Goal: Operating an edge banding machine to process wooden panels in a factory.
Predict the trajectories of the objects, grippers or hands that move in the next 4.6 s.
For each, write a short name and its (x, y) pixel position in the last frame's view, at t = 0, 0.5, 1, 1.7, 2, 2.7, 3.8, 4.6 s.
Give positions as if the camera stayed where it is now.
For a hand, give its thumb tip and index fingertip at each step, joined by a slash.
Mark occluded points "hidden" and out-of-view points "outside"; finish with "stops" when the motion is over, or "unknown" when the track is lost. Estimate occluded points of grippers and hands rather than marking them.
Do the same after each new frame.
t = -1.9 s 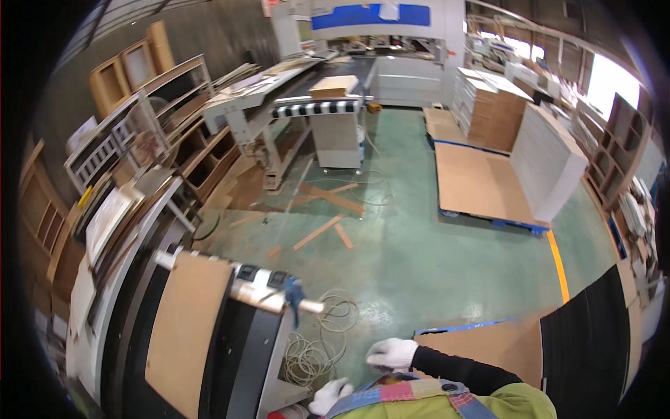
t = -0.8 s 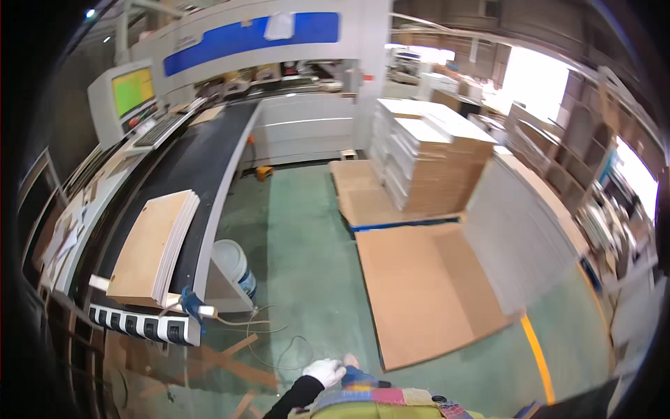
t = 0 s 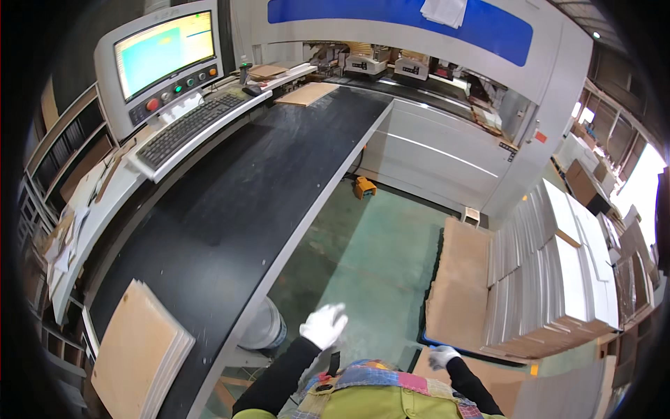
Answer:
tan wooden panel with drilled hinge holes: (307, 94) (307, 94) (307, 94) (307, 99) (312, 108) (257, 185) hidden hidden
left hand: (344, 320)/(340, 307) (331, 171)/(321, 174) (318, 131)/(309, 129) (312, 104)/(307, 111) (325, 115)/(319, 121) (265, 220)/(254, 209) (461, 164)/(461, 158) (483, 184)/(486, 180)
right hand: (431, 355)/(430, 358) (452, 222)/(452, 225) (361, 106)/(361, 104) (327, 88)/(332, 91) (330, 94)/(332, 95) (323, 176)/(313, 179) (560, 259)/(564, 264) (555, 280)/(560, 277)

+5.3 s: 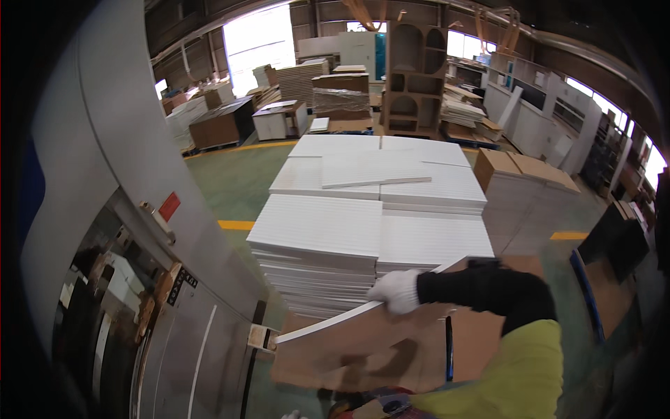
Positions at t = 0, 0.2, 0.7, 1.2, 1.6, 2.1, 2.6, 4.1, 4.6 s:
panel with white ribbed face and tan back: (366, 333) (268, 364) outside hidden hidden hidden hidden hidden hidden
left hand: (307, 418)/(297, 410) outside outside unknown
right hand: (392, 309)/(378, 303) (309, 341)/(296, 327) outside unknown

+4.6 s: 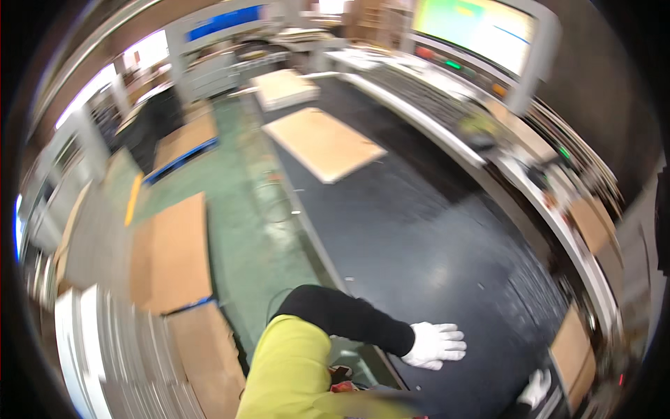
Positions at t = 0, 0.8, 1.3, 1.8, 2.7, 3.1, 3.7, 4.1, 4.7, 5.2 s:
blue air blow gun with hose: hidden hidden (242, 93) (242, 93) (247, 70) (239, 149) (253, 151) (265, 92) (234, 73) (233, 87)
left hand: (436, 366)/(461, 354) (231, 277)/(231, 272) (228, 219)/(231, 220) (233, 166)/(236, 168) (218, 129)/(223, 131) (234, 116)/(241, 115) (222, 148)/(232, 152) (211, 139)/(219, 140) (207, 133)/(211, 138) (226, 126)/(232, 128)
right hand: (539, 371)/(547, 368) (378, 164)/(398, 177) (373, 170)/(389, 178) (239, 102)/(245, 102) (237, 74)/(244, 72) (235, 149)/(232, 162) (256, 153)/(255, 158) (262, 99)/(265, 104) (233, 78)/(237, 79) (267, 98)/(273, 97)

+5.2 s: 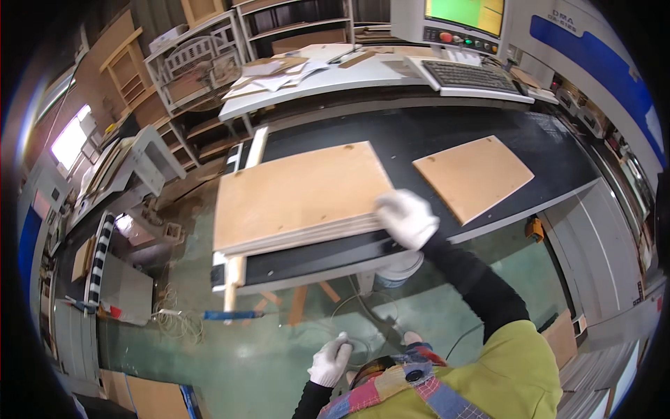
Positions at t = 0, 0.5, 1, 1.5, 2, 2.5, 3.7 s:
tan wooden panel with drilled hinge holes: (474, 177) (472, 177) (482, 228) (416, 200) (299, 191) (301, 201) (374, 189)
stack of tan panels with white edges: (301, 199) (301, 199) (301, 199) (301, 199) (301, 199) (303, 209) (356, 162)
left hand: (347, 347)/(343, 336) (461, 215)/(441, 200) (449, 260)/(427, 258) (339, 225)/(318, 232) (234, 218)/(217, 215) (231, 188)/(228, 212) (304, 207)/(271, 187)
right hand: (384, 216)/(382, 204) (518, 169)/(527, 170) (545, 226)/(541, 234) (501, 193)/(496, 196) (390, 181)/(397, 185) (382, 180)/(388, 189) (458, 174)/(445, 155)

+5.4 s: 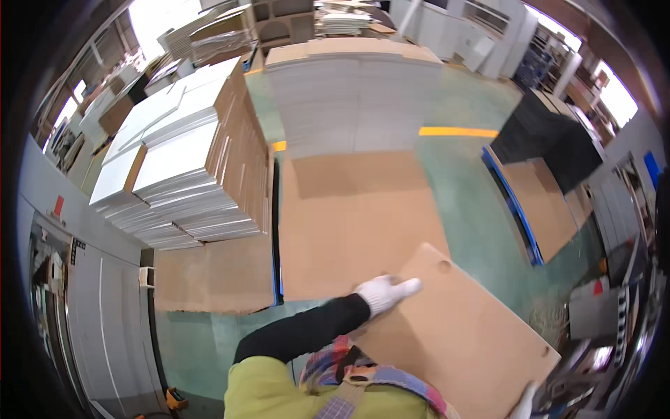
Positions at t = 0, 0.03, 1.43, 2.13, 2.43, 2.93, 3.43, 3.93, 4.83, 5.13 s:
tan wooden panel with drilled hinge holes: (461, 340) (448, 325) (321, 162) (321, 174) stops
stack of tan panels with white edges: (461, 344) (448, 328) (318, 151) (320, 167) stops
left hand: (424, 285)/(403, 284) (406, 274)/(387, 279) (283, 153)/(279, 170) (291, 165)/(286, 180) (293, 168)/(286, 183) (292, 164)/(285, 181) (290, 167)/(280, 178) (291, 185)/(299, 198) (287, 176)/(280, 185) (292, 175)/(286, 184)
right hand: (535, 383)/(520, 379) (531, 366)/(516, 362) (363, 146)/(364, 159) (356, 163)/(360, 171) (356, 162)/(362, 172) (358, 166)/(362, 172) (355, 163)/(360, 172) (359, 178)/(355, 188) (357, 171)/(363, 177) (357, 169)/(360, 177)

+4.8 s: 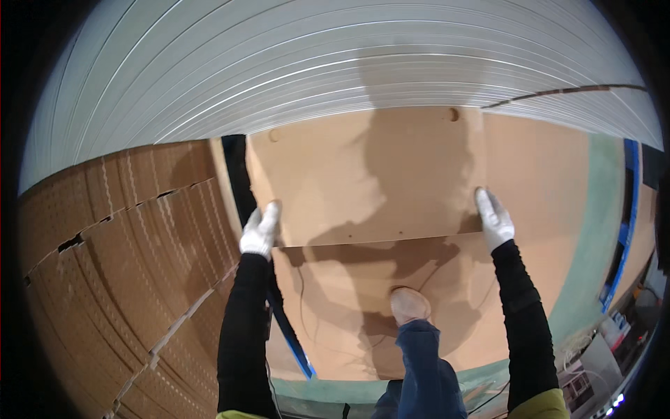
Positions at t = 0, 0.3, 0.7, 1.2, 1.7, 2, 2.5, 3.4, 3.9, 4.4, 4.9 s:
tan wooden panel with drilled hinge holes: (372, 176) (372, 177) (374, 165) (379, 165) (376, 166) (379, 163) (376, 166) hidden hidden hidden hidden
stack of tan panels with white edges: (372, 179) (372, 180) (376, 169) (387, 170) (380, 169) (383, 167) (376, 172) hidden hidden hidden hidden
left hand: (269, 205)/(261, 210) (283, 201)/(274, 207) (269, 199)/(246, 204) (282, 215)/(303, 214) (254, 195)/(256, 203) (259, 198)/(261, 199) (296, 316)/(272, 295) outside unknown
right hand: (480, 195)/(483, 192) (480, 188)/(476, 191) (465, 190)/(467, 192) (449, 216)/(451, 221) (460, 205)/(467, 205) (460, 204)/(465, 203) (494, 326)/(495, 318) outside (597, 402)/(594, 399) unknown

